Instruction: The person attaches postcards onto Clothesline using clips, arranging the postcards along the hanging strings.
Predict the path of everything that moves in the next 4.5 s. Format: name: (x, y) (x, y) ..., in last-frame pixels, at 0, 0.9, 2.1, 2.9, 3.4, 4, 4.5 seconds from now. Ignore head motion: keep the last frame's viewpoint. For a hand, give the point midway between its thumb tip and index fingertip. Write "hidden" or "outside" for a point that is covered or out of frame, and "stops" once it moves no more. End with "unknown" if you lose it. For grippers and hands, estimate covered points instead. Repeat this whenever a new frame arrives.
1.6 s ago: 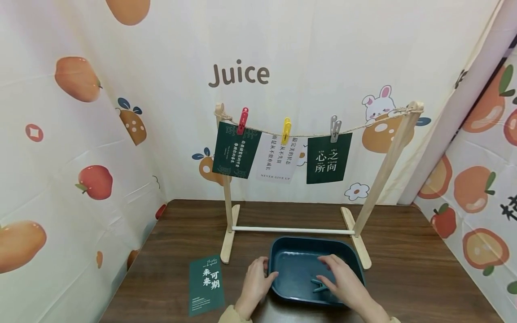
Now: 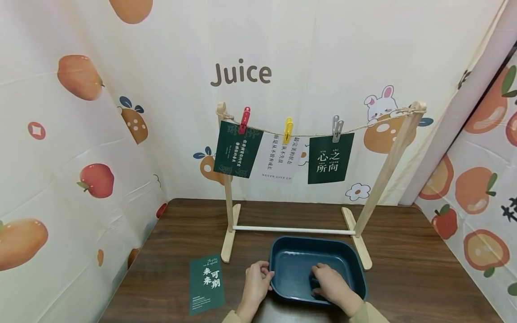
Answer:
teal clothespin: (314, 282) (314, 279) (321, 272) (325, 270) (326, 271) stops
left hand: (272, 272) (264, 274) (216, 282) (203, 288) (199, 293) (200, 295) (195, 298)
right hand: (313, 290) (312, 287) (318, 275) (325, 272) (325, 273) stops

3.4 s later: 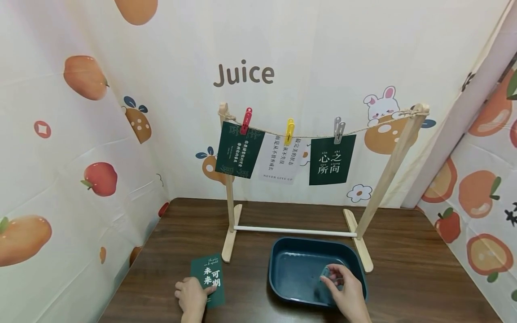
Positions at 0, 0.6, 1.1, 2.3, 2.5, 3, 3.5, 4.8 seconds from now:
green postcard reading 未来可期: (208, 283) (209, 283) (206, 285) (217, 267) (224, 261) (248, 246) (276, 236) (319, 212)
teal clothespin: (326, 273) (327, 274) (328, 274) (340, 272) (345, 270) (359, 261) (373, 240) (387, 186)
left hand: (200, 292) (200, 294) (195, 297) (201, 280) (208, 273) (232, 257) (259, 247) (303, 222)
right hand: (325, 275) (328, 276) (329, 276) (344, 272) (350, 271) (364, 261) (378, 241) (391, 184)

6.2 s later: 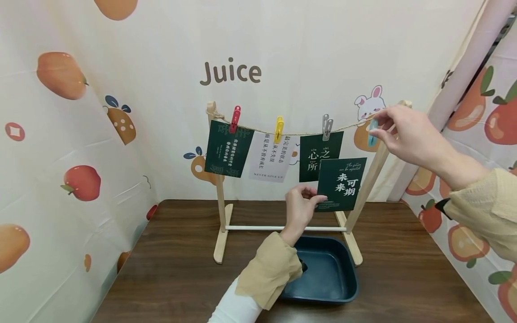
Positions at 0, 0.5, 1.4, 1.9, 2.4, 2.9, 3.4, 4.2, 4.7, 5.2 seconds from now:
green postcard reading 未来可期: (340, 185) (349, 175) (367, 167) (376, 161) (375, 154) (374, 151) (375, 150) (376, 150) (374, 149) hidden
teal clothespin: (372, 133) (373, 120) (376, 103) (375, 102) (375, 104) (375, 105) (375, 110) (375, 114) (374, 116) hidden
left hand: (324, 196) (332, 187) (351, 180) (361, 174) (361, 168) (362, 166) (362, 165) (363, 164) (357, 162) unknown
right hand: (375, 127) (375, 114) (381, 95) (379, 93) (380, 93) (379, 93) (377, 94) (375, 101) (374, 102) unknown

